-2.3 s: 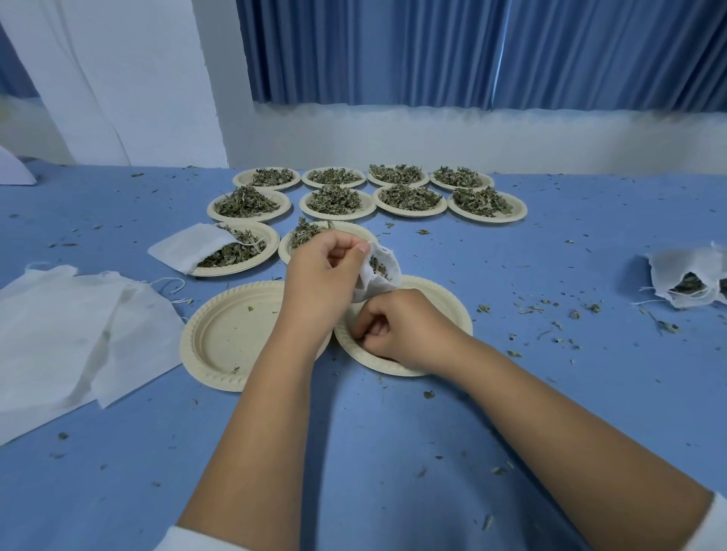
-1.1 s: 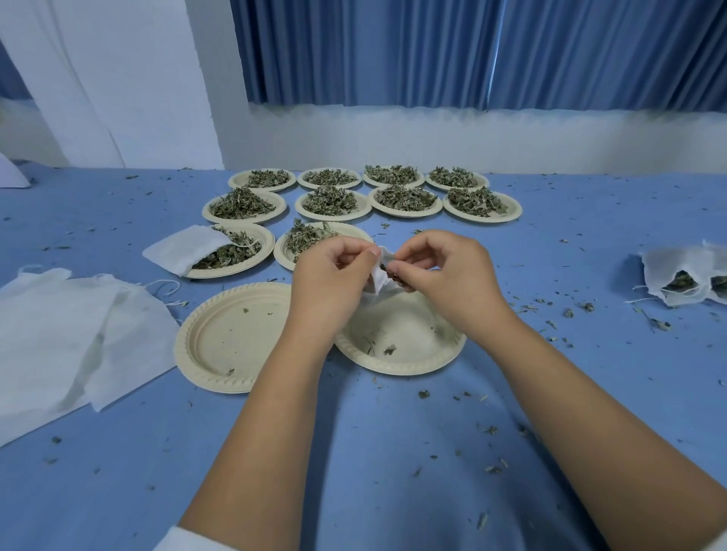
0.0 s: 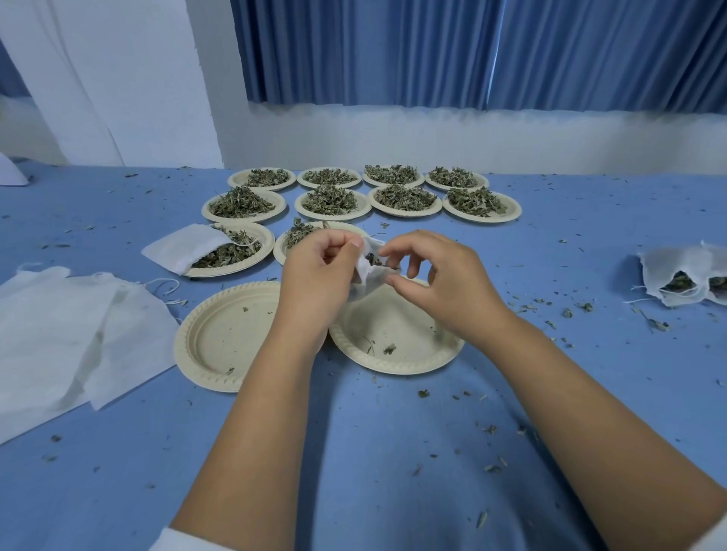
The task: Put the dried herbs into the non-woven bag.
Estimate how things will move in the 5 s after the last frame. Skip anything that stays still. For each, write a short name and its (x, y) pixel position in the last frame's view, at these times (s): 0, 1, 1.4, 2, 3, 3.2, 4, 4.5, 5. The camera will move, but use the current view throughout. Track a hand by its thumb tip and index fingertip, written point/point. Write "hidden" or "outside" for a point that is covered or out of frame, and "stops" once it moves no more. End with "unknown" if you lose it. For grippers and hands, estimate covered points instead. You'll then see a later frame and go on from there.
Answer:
white non-woven drawstring bag: (370, 270) (372, 273) (371, 278) (358, 269) (376, 279) (374, 281) (396, 288) (389, 278) (395, 274)
left hand: (354, 240)/(367, 243) (360, 243)/(370, 249) (368, 246)/(378, 252) (337, 245)/(350, 248) (362, 251)/(371, 257) (369, 251)/(377, 256) (397, 254)/(406, 259) (378, 243)/(390, 248) (383, 242)/(392, 247)
right hand: (385, 275)/(376, 255) (378, 292)/(383, 269) (378, 281)/(379, 279) (382, 353)/(367, 339) (387, 259)/(384, 261) (379, 272)/(376, 266) (391, 287)/(385, 282) (395, 271)/(388, 274) (402, 266)/(397, 275)

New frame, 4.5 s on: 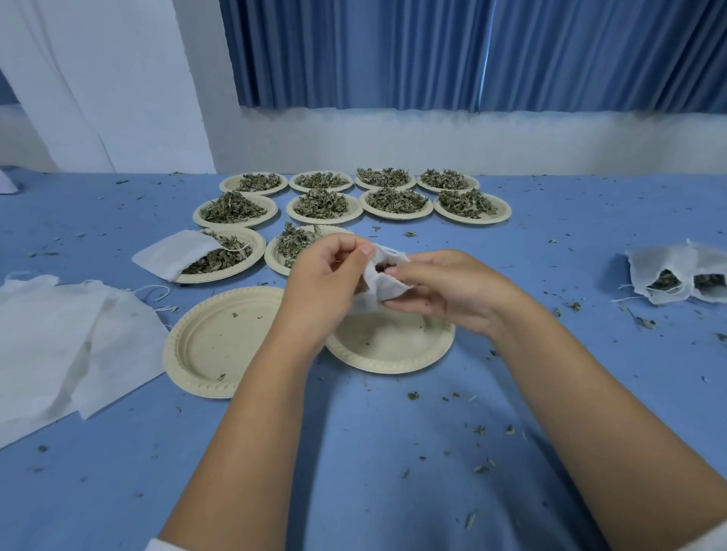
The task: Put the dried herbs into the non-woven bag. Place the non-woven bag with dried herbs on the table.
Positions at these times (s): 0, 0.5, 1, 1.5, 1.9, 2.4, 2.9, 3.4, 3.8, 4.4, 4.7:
white non-woven drawstring bag: (379, 281) (385, 277) (400, 265) (508, 249) (555, 252) (590, 256) stops
empty beige paper plate: (389, 324) (389, 324) (389, 324) (389, 324) (388, 320) (403, 307) (394, 293) (278, 317) (230, 332) (238, 339) (238, 339)
beige paper plate of dried herbs: (214, 256) (214, 256) (214, 256) (214, 256) (214, 256) (214, 256) (214, 256) (214, 256) (214, 256) (201, 255) (197, 253)
left hand: (365, 246)/(377, 251) (371, 246)/(380, 251) (398, 258)/(407, 256) (442, 319)/(438, 309) (462, 360)/(444, 327) (429, 342)/(436, 328) (422, 325)/(429, 314) (360, 255)/(353, 272) (323, 260)/(318, 277) (256, 277)/(260, 282) (247, 277)/(247, 278)
right hand: (383, 274)/(376, 277) (390, 269)/(386, 278) (399, 236)/(391, 264) (530, 245)/(531, 246) (580, 257)/(583, 256) (569, 269)/(563, 266) (438, 286)/(436, 296) (358, 283)/(357, 300) (334, 299)/(336, 315) (238, 256)/(253, 257) (236, 262)/(242, 258)

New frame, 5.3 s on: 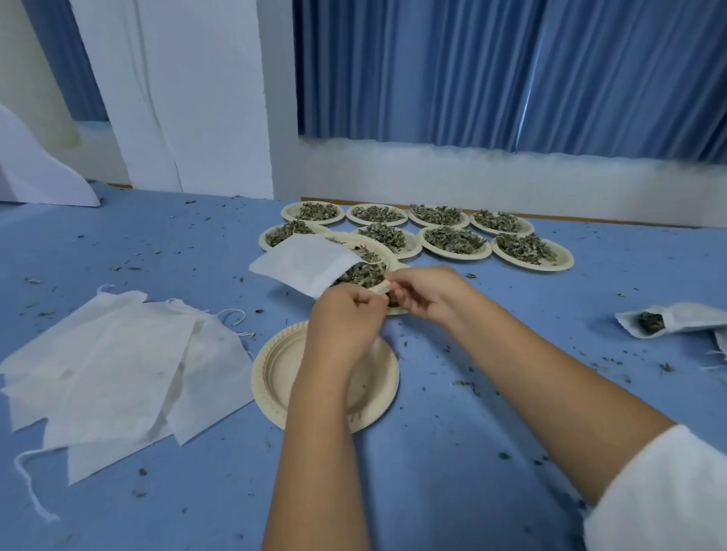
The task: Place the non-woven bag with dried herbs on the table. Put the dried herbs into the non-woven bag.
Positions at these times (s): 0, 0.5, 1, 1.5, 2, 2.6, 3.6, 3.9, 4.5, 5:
beige paper plate of dried herbs: (346, 266) (479, 342) (479, 384) (473, 384) stops
white non-woven drawstring bag: (304, 264) (461, 354) (445, 407) (419, 386) (426, 385) (420, 372) (416, 296) (419, 286) (438, 306) (420, 298)
left hand: (378, 298)/(383, 315) (488, 328)/(484, 328) (538, 401)/(490, 376) (497, 386)/(478, 389) (472, 358)/(467, 372) (454, 340)/(447, 356) (426, 285)/(438, 301) (427, 271)/(426, 305) (433, 306)/(436, 312) (413, 287)/(424, 291)
right hand: (381, 276)/(389, 280) (533, 347)/(530, 349) (535, 379)/(530, 384) (522, 365)/(528, 381) (520, 325)/(526, 346) (506, 339)/(509, 341) (434, 309)/(439, 312) (452, 303)/(447, 299) (457, 299)/(451, 277) (404, 351)/(402, 354)

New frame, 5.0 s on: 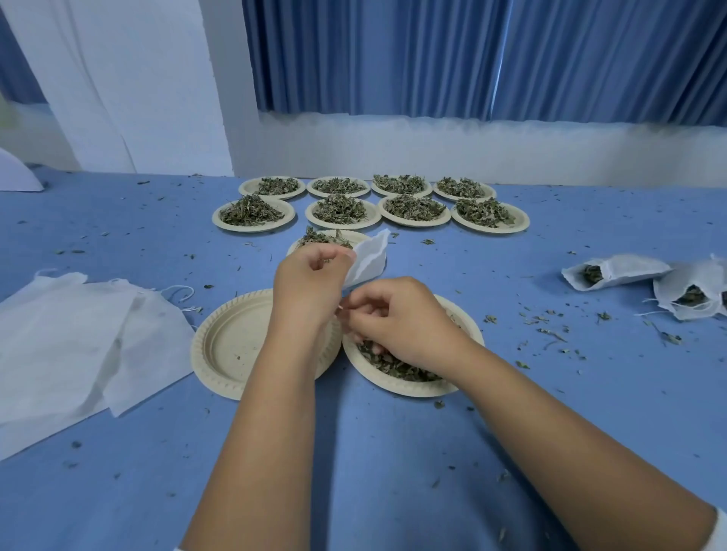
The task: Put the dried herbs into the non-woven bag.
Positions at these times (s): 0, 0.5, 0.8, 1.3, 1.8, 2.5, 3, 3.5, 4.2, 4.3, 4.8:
white non-woven drawstring bag: (362, 262) (376, 262) (384, 263) (369, 269) (370, 269) (336, 266) (358, 293) (362, 281) (373, 291) (373, 299) (368, 299)
clump of dried herbs: hidden hidden hidden hidden hidden hidden (417, 318) (408, 310) (407, 259) (403, 261) (398, 281)
left hand: (347, 250)/(355, 252) (359, 256)/(368, 260) (364, 259)/(370, 262) (341, 247)/(344, 253) (355, 258)/(358, 260) (312, 266)/(319, 256) (346, 281)/(355, 279) (347, 263)/(355, 266) (370, 268)/(370, 285) (373, 273)/(374, 288) (367, 267)/(367, 282)
right hand: (338, 312)/(335, 315) (380, 250)/(374, 277) (392, 272)/(380, 282) (386, 287)/(384, 299) (386, 285)/(385, 298) (382, 323)/(391, 306) (389, 328)/(395, 286) (396, 313)/(400, 287) (414, 249)/(409, 224) (415, 256)/(411, 228) (393, 277)/(395, 258)

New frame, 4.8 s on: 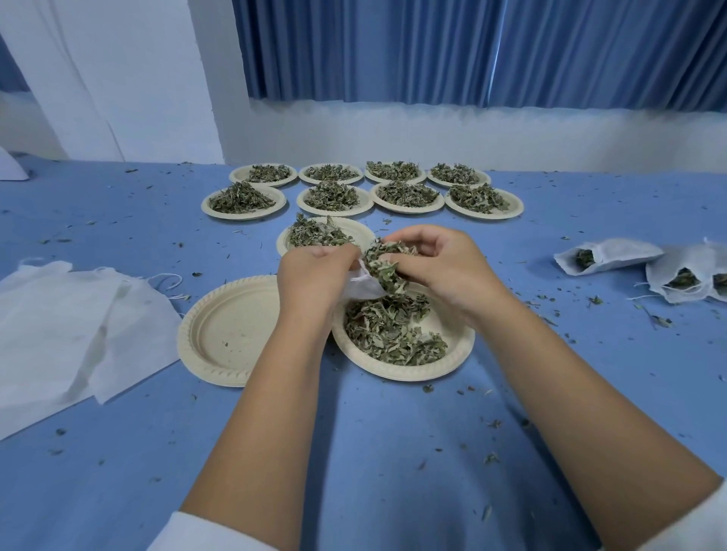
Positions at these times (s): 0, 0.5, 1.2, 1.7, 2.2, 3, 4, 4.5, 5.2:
white non-woven drawstring bag: (357, 284) (311, 276) (313, 264) (316, 264) (320, 279) (369, 285) (330, 284) (363, 276) (369, 277)
clump of dried herbs: (386, 266) (385, 282) (384, 287) (388, 285) (388, 281) (389, 285) (374, 271) (376, 260) (380, 268)
left hand: (355, 252)/(355, 267) (363, 257)/(368, 267) (375, 256)/(371, 269) (367, 262)/(381, 276) (363, 259)/(373, 269) (370, 259)/(380, 271) (359, 255)/(367, 268) (364, 249)/(369, 254) (362, 256)/(374, 263)
right hand: (382, 261)/(383, 242) (376, 278)/(364, 266) (379, 280)/(371, 272) (384, 271)/(387, 260) (381, 265)/(381, 262) (375, 283)/(378, 273) (382, 273)/(382, 259) (373, 268)/(380, 248) (377, 271)/(370, 264)

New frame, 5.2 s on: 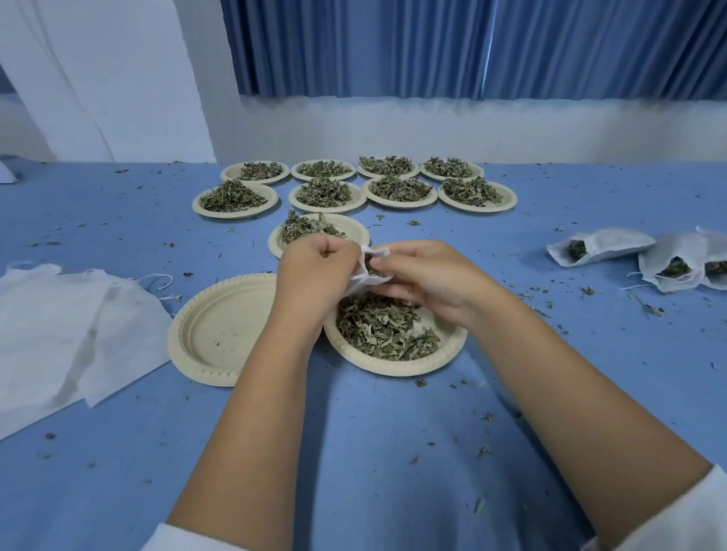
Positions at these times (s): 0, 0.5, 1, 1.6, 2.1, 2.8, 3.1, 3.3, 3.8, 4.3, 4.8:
white non-woven drawstring bag: (360, 273) (349, 268) (349, 267) (354, 278) (342, 278) (285, 276) (291, 274) (297, 274) (366, 287) (343, 278) (360, 292)
clump of dried herbs: hidden hidden (376, 298) (382, 239) (365, 269) (364, 283) (371, 279) (369, 280) (385, 283) (360, 265) (384, 266)
left hand: (352, 252)/(364, 258) (316, 237)/(329, 241) (318, 240)/(331, 244) (340, 254)/(347, 268) (344, 247)/(360, 252) (353, 249)/(358, 259) (361, 249)/(365, 257) (363, 250)/(364, 258) (373, 261)/(380, 275) (349, 244)/(355, 251) (367, 252)/(369, 259)
right hand: (368, 267)/(361, 260) (376, 286)/(374, 268) (370, 304)/(370, 293) (383, 234)/(384, 206) (367, 275)/(365, 263) (363, 271)/(363, 269) (369, 274)/(375, 265) (364, 277)/(362, 270) (379, 272)/(392, 270) (372, 265)/(367, 258) (374, 275)/(368, 271)

